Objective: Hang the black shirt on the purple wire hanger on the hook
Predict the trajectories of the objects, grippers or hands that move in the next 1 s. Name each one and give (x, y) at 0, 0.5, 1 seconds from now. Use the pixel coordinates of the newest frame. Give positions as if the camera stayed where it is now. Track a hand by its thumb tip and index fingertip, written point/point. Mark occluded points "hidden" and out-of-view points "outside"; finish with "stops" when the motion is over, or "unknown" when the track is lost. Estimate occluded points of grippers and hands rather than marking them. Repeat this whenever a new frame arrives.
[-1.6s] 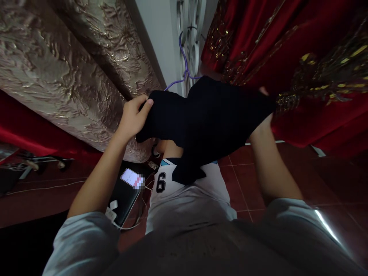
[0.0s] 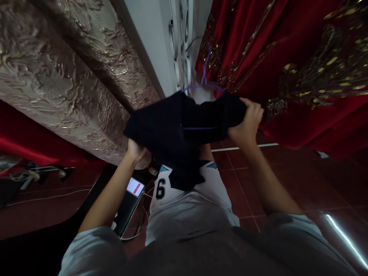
purple wire hanger: (204, 84) (208, 77) (189, 86)
left hand: (146, 126)/(156, 124) (158, 135)/(157, 128) (166, 145)/(164, 144)
right hand: (225, 121)/(237, 100) (228, 121)/(241, 99) (207, 140)/(212, 136)

